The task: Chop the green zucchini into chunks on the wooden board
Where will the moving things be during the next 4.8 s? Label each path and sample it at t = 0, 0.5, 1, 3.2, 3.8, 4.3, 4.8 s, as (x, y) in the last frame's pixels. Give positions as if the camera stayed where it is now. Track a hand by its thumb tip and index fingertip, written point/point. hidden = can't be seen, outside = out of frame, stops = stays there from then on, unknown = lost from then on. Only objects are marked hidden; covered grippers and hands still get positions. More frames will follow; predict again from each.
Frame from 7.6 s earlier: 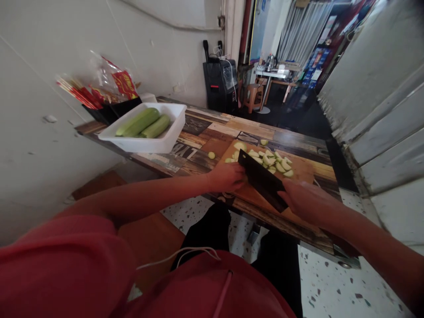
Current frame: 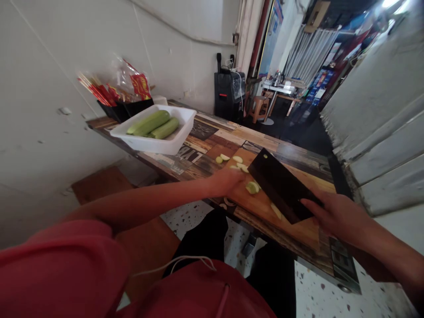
cleaver with wooden handle: (284, 185) (301, 188) (296, 194) (350, 241) (333, 219) (326, 197) (359, 238)
left hand: (240, 180)/(239, 184) (191, 124)/(190, 126) (210, 156)/(207, 157) unknown
right hand: (304, 197)/(309, 209) (312, 197)/(318, 204) (324, 210)/(330, 218) (362, 253)/(348, 248) (375, 246)/(365, 252) (355, 218)/(363, 225) (364, 258)/(370, 279)

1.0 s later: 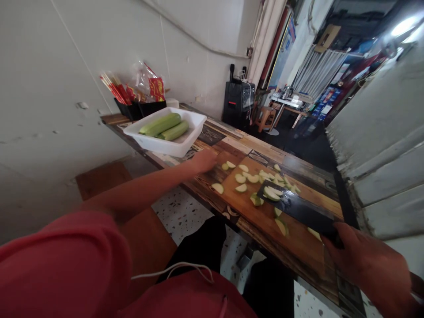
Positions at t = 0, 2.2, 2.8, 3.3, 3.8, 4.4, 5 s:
cleaver with wooden handle: (301, 211) (359, 269) (341, 243) (333, 218) (368, 267) (347, 262) (319, 244)
pile of zucchini slices: (274, 181) (274, 181) (274, 181) (277, 189) stops
right hand: (331, 231)/(337, 241) (372, 284)/(356, 277) (387, 278)/(375, 283) (364, 245)/(373, 253) (373, 290)/(379, 315) (353, 284)/(362, 304) (313, 257)/(320, 271)

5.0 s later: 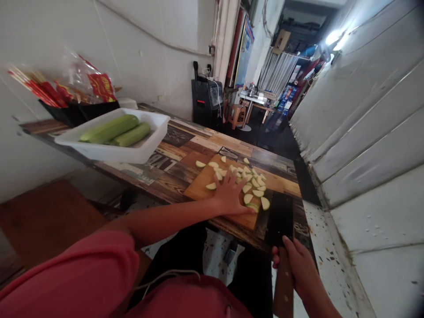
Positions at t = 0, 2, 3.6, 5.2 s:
cleaver with wooden handle: (280, 221) (280, 157) (270, 195) hidden
pile of zucchini slices: (246, 181) (248, 160) (238, 159) (238, 159)
left hand: (256, 212)/(246, 179) (252, 159)/(256, 157) (220, 160)/(225, 161) (131, 131)/(113, 121)
right hand: (275, 233)/(283, 244) (289, 172)/(287, 177) (276, 209)/(276, 222) unknown

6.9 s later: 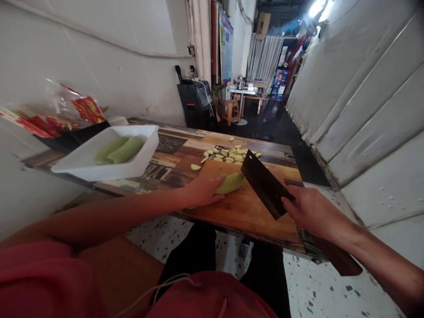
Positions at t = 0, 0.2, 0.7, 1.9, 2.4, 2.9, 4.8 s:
cleaver with wooden handle: (266, 185) (266, 185) (264, 184) (277, 195) (279, 184) (271, 186) (399, 246)
long green zucchini: (219, 186) (219, 186) (219, 186) (232, 200) (220, 193) (223, 192) hidden
left hand: (223, 196)/(227, 175) (222, 195)/(225, 174) (223, 196)/(227, 175) (240, 190)/(225, 196) (235, 184)/(229, 182) (238, 190)/(233, 187) (302, 170)/(304, 166)
right hand: (285, 198)/(285, 205) (285, 197)/(285, 206) (283, 197)/(281, 202) (294, 204)/(299, 217) (300, 205)/(305, 214) (291, 200)/(296, 211) (410, 278)/(410, 298)

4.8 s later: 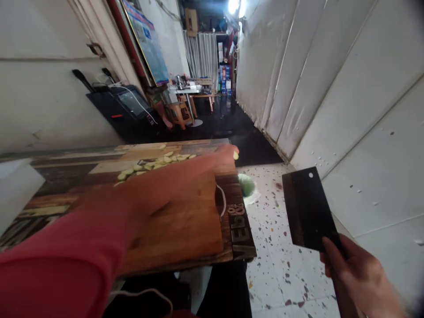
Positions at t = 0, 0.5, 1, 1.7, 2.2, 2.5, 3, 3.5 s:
cleaver with wooden handle: (310, 209) hidden hidden (157, 190) (145, 191) (146, 191) (146, 188) (152, 186)
long green zucchini: hidden (123, 214) (156, 203) (141, 217) (141, 216) (141, 217) (139, 215) (137, 215)
left hand: (230, 161)/(233, 157) (184, 188)/(178, 173) (169, 208)/(187, 199) (167, 222)/(157, 193) (167, 224)/(154, 189) (168, 224)/(155, 190) (167, 227)/(156, 190) (167, 233)/(157, 191)

